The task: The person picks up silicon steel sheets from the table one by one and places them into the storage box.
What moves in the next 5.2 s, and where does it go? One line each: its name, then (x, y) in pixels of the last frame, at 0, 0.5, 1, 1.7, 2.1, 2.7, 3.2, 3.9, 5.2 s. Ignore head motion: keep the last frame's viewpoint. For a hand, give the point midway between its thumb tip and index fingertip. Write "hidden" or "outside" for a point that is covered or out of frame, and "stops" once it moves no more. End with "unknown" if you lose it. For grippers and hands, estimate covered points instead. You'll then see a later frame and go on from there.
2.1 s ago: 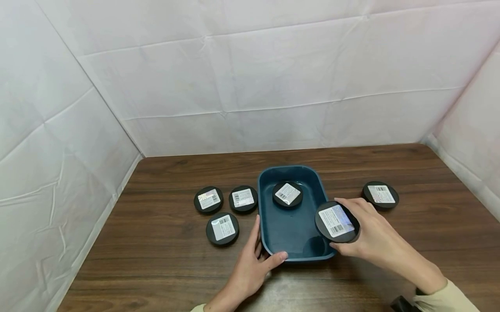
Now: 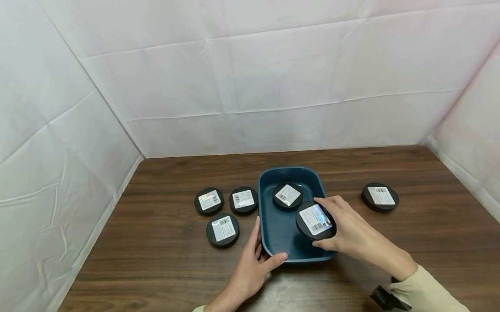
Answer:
black round disc with white barcode label: (316, 220) (311, 220) (306, 218) (299, 217) (296, 217) (293, 220) (292, 223) (291, 228) (291, 230)
right hand: (313, 218) (310, 217) (304, 215) (296, 215) (295, 215) (293, 217) (291, 220) (291, 225) (291, 227)

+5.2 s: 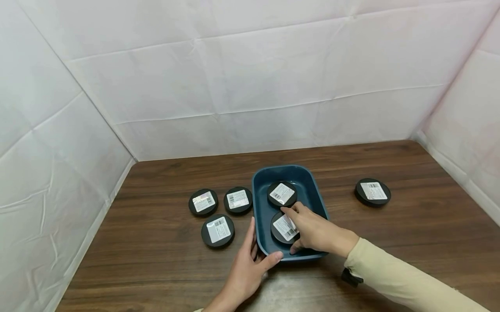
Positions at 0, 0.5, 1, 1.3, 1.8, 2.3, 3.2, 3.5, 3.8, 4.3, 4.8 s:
right hand: (286, 226) (286, 225) (285, 223) (286, 217) (293, 212) (300, 207) (311, 208) (314, 207) (316, 207) (324, 207) (329, 207)

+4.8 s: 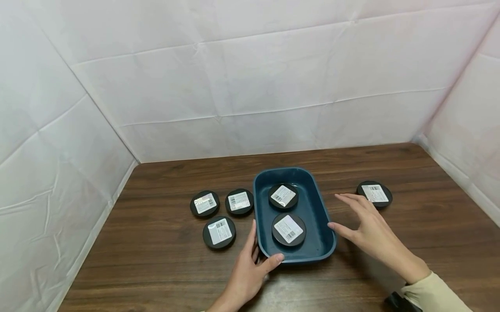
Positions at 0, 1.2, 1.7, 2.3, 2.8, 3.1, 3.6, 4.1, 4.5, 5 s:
right hand: (330, 209) (343, 204) (348, 202) (353, 200) (358, 197) (361, 197) (363, 195) (365, 195) stops

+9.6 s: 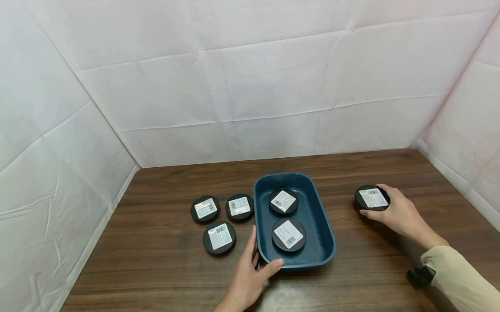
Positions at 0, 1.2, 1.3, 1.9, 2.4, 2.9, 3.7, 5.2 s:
black round disc with white barcode label: (373, 198) (372, 200) (372, 201) (372, 202) (369, 202) (365, 201) (362, 201) (350, 196)
right hand: (366, 196) (364, 198) (364, 198) (364, 199) (362, 198) (358, 197) (355, 197) (344, 191)

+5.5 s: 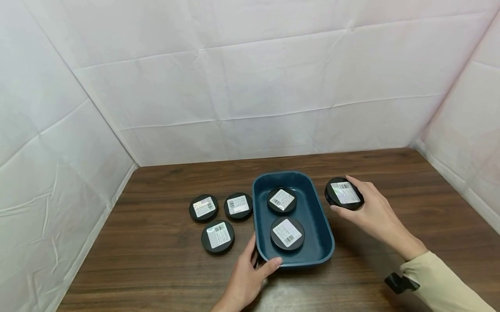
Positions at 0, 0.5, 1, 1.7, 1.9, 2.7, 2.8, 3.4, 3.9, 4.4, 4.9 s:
black round disc with white barcode label: (345, 193) (339, 192) (330, 189) (324, 188) (320, 189) (310, 186) (308, 185) (302, 185) (299, 186) (295, 186) (291, 186)
right hand: (338, 189) (333, 188) (324, 186) (320, 186) (317, 186) (306, 184) (304, 183) (299, 182) (297, 184) (293, 184) (289, 185)

